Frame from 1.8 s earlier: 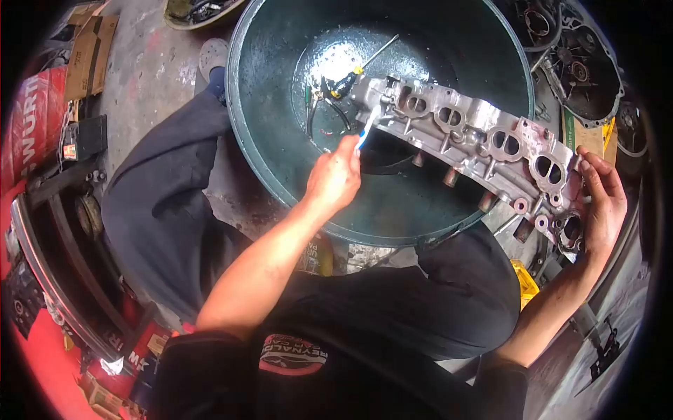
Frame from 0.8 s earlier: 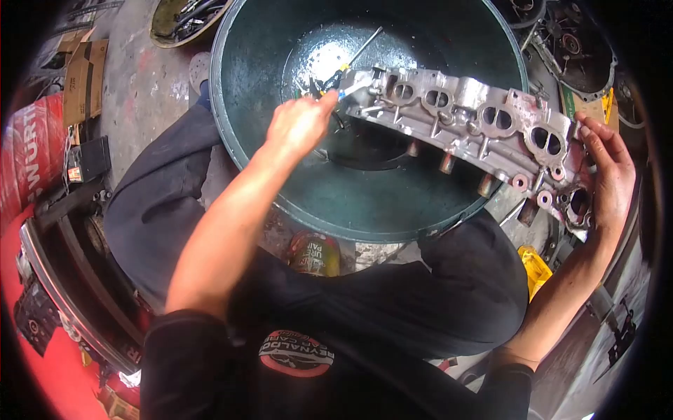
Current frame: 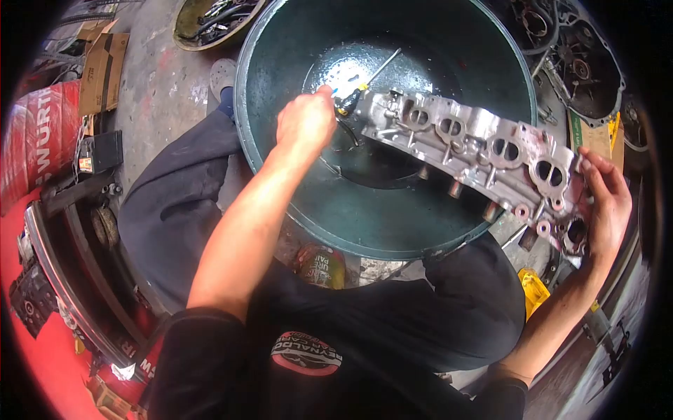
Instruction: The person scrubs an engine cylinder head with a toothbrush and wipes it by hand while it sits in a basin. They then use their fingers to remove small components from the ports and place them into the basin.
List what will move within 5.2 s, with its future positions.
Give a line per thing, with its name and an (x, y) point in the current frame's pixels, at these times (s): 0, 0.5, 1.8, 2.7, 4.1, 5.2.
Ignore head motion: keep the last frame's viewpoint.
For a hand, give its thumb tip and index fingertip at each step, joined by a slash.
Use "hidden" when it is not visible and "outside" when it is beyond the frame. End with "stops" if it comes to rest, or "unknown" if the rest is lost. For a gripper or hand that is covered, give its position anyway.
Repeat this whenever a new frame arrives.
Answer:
silver engine cylinder head: (482, 157) (479, 155) (485, 151) (492, 151) (527, 177) (496, 158)
white and blue toothbrush: (366, 110) (342, 109) (360, 136) (363, 128) (373, 130) (374, 97)
left hand: (337, 104)/(334, 104) (336, 122)/(332, 121) (357, 147)/(360, 147) (358, 133)/(362, 129) (354, 137)/(356, 132) (362, 108)/(362, 102)
right hand: (589, 163)/(586, 154) (591, 166)/(590, 155) (585, 136)/(582, 124) (588, 137)/(583, 125) (592, 163)/(593, 157) (587, 147)/(583, 135)

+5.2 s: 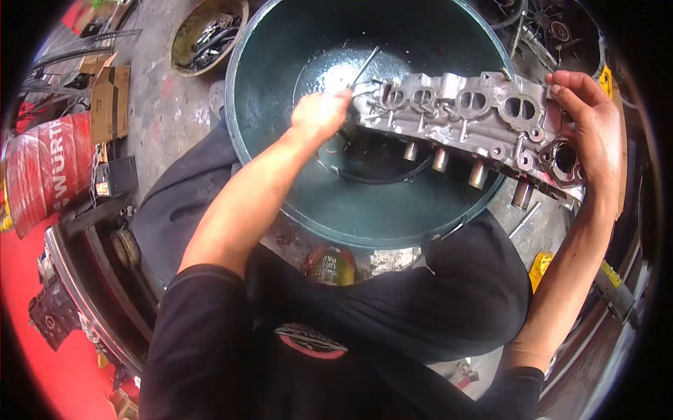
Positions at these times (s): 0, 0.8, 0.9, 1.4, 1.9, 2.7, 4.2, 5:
white and blue toothbrush: (351, 93) (320, 88) (316, 88) (340, 108) (367, 121) (365, 126) (344, 139) (371, 128)
left hand: (341, 105)/(341, 101) (321, 105)/(319, 103) (310, 97)/(311, 92) (340, 114)/(344, 112) (368, 145)/(362, 129) (365, 157)/(358, 134) (337, 168)/(338, 148) (371, 148)/(368, 140)
right hand: (557, 87)/(552, 78) (559, 94)/(556, 86) (559, 100)/(556, 91) (563, 95)/(560, 88) stops

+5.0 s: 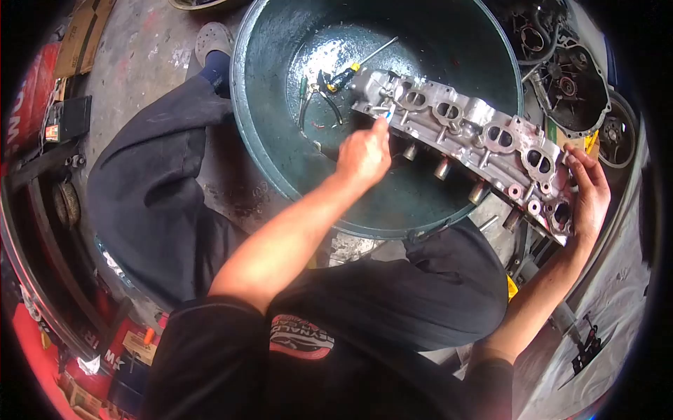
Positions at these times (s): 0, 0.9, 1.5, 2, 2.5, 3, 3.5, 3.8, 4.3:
silver engine cylinder head: (471, 143) (470, 145) (470, 142) (472, 141) (476, 144) (487, 147) (475, 146) stops
white and blue toothbrush: (388, 117) (331, 140) (357, 141) stops
left hand: (383, 136)/(381, 127) (307, 139)/(311, 137) (322, 69)/(317, 65) (381, 84)/(361, 70) (416, 104)/(411, 98) (411, 116)/(410, 110) (395, 113)/(400, 98) (405, 117)/(411, 105) (407, 122)/(413, 107)

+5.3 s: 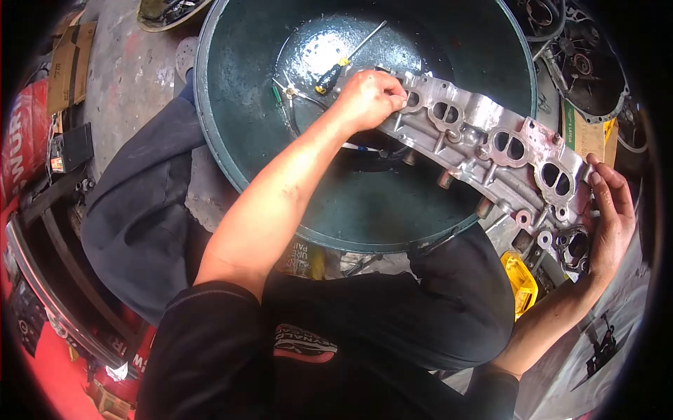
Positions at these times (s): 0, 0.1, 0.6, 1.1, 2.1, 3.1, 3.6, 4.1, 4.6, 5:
silver engine cylinder head: (475, 150) (477, 150) (491, 151) (493, 131) (480, 131) (476, 124) stops
left hand: (402, 102)/(401, 96) (404, 100)/(400, 96) (344, 39)/(350, 18) (439, 61)/(442, 59) (373, 91)/(368, 91) (408, 81)/(411, 71) (406, 75)/(411, 60) (407, 67)/(414, 53) (399, 73)/(408, 59) (415, 85)/(423, 73)
right hand: (597, 173)/(597, 161) (596, 172)/(596, 161) (594, 175)/(594, 165) (595, 181)/(599, 180) (614, 160)/(610, 153) (601, 137)/(596, 135) (604, 134)/(598, 133) (603, 131)/(597, 133) (603, 133)/(598, 135) (608, 134)/(599, 135)

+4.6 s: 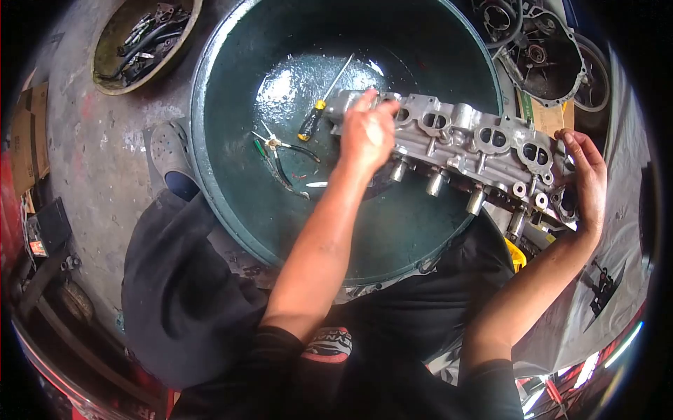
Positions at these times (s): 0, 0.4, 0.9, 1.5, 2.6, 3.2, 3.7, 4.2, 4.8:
silver engine cylinder head: (459, 146) (458, 147) (458, 147) (459, 147) (462, 146) (462, 146) (462, 144) (470, 149) (477, 144)
left hand: (385, 112)/(390, 97) (397, 119)/(402, 106) (401, 119)/(407, 95) (409, 112)/(412, 98) (414, 130)/(426, 119) (416, 120)/(424, 102) (424, 134)/(431, 109) (436, 101)/(429, 97) (402, 94)/(409, 93)
right hand: (567, 136)/(562, 136) (571, 134)/(563, 134) (568, 135)/(563, 136) (564, 143)/(563, 133) (563, 138)/(561, 127) (565, 137)/(563, 128) (565, 135)/(563, 126) (562, 148)/(562, 136) (563, 150)/(564, 141)

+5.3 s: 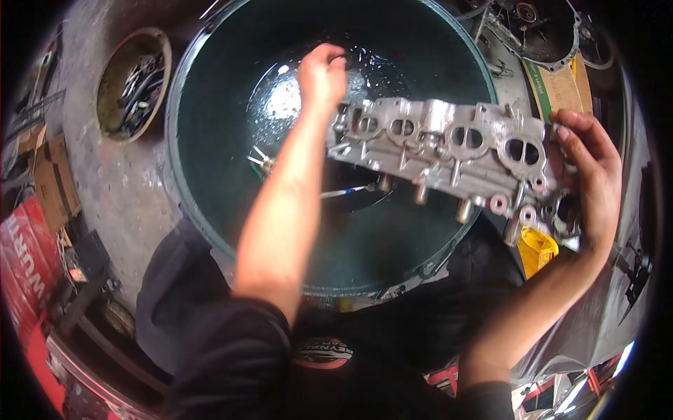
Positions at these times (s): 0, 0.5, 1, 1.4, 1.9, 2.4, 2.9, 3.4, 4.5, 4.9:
left hand: (341, 59)/(339, 52) (317, 138)/(313, 128) (380, 131)/(378, 106) (356, 112)/(359, 88) (389, 132)/(394, 108) (376, 124)/(383, 107) (384, 129)/(389, 106) (325, 121)/(326, 103) (351, 119)/(360, 106) (239, 141)/(244, 114)
right hand: (562, 131)/(559, 119) (570, 124)/(564, 113) (568, 120)/(565, 114) (569, 125)/(565, 117) (567, 128)/(563, 119) (570, 129)/(566, 121) (572, 135)/(568, 126) (577, 135)/(572, 126) (574, 135)/(569, 124) (554, 144)/(548, 123)

